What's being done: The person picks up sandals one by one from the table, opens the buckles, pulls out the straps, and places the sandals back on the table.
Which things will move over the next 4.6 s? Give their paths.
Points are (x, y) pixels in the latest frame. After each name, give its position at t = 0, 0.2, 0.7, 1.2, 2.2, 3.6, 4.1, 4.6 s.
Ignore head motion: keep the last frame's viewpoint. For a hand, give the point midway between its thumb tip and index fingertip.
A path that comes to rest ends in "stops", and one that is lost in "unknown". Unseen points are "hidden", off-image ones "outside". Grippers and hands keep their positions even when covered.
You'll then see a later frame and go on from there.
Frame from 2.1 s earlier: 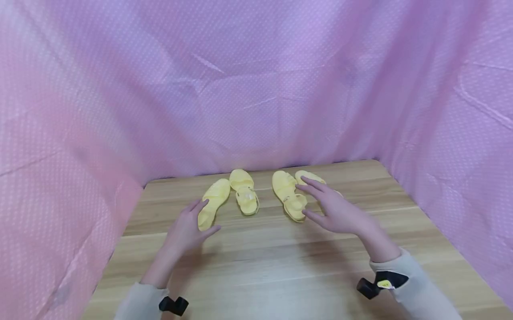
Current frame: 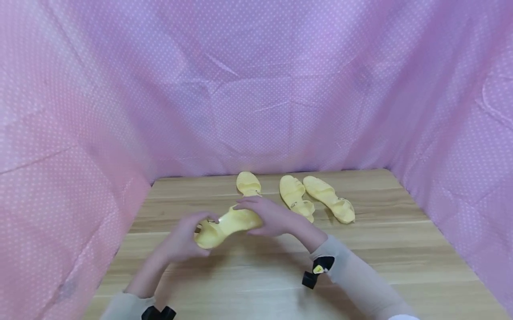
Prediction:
yellow sandal: (228, 226) (238, 234) (260, 247) (269, 251) (272, 254) stops
left hand: (211, 240) (223, 247) (247, 258) (258, 265) (257, 250) (259, 257) stops
right hand: (238, 223) (249, 232) (272, 249) (278, 252) (258, 254) (262, 259) (260, 256) (257, 256)

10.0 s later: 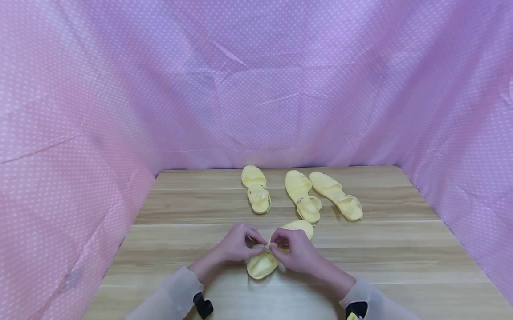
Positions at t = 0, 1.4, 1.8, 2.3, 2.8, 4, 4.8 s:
left hand: (266, 251) (265, 250) (265, 250) (265, 250) (265, 250) (262, 234) (267, 248)
right hand: (268, 250) (267, 251) (266, 250) (266, 249) (266, 250) (265, 238) (268, 255)

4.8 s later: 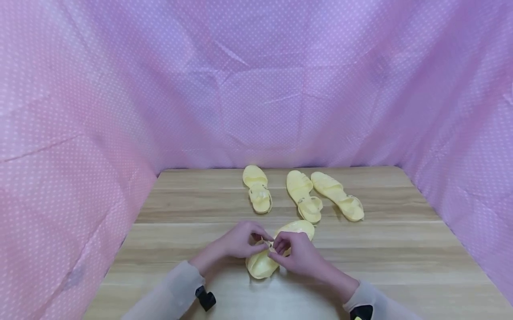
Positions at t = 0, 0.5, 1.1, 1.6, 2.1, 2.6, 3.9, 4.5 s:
right hand: (270, 254) (272, 257) (273, 256) (271, 254) (272, 252) (271, 251) (270, 245) (269, 244)

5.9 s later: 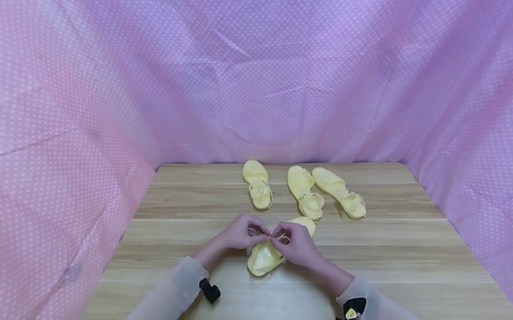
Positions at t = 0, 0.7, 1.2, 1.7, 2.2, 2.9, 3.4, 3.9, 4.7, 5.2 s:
yellow sandal: (279, 247) (279, 247) (279, 247) (278, 248) (278, 247) (278, 248) (278, 248) (279, 248) (282, 242) (239, 211)
left hand: (267, 240) (267, 240) (266, 239) (266, 239) (266, 239) (266, 240) (265, 240) (266, 240) (267, 263) (225, 234)
right hand: (269, 243) (270, 242) (269, 241) (269, 242) (269, 242) (268, 243) (269, 243) (270, 246) (297, 247) (257, 208)

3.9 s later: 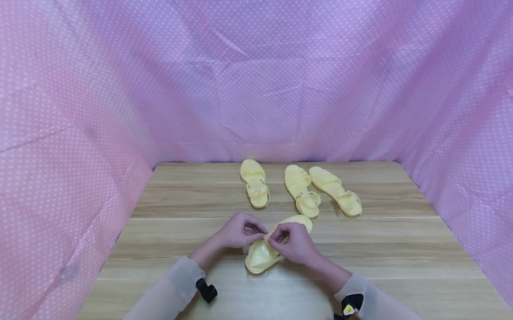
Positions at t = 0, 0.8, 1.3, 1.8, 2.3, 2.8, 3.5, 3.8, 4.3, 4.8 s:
yellow sandal: (277, 245) (280, 239) (238, 208) (220, 185) stops
yellow sandal: (254, 183) (254, 183) (254, 183) (252, 180) (252, 181) (258, 183) (270, 202) (278, 222) (280, 241) (281, 241)
left hand: (263, 238) (264, 261) (223, 232) (214, 204) (219, 202) (225, 195) (252, 201) (255, 219) (260, 238) (289, 237)
right hand: (268, 244) (294, 245) (254, 207) (250, 190) (250, 190) (255, 190) (271, 213) (284, 237) (288, 252) (300, 246)

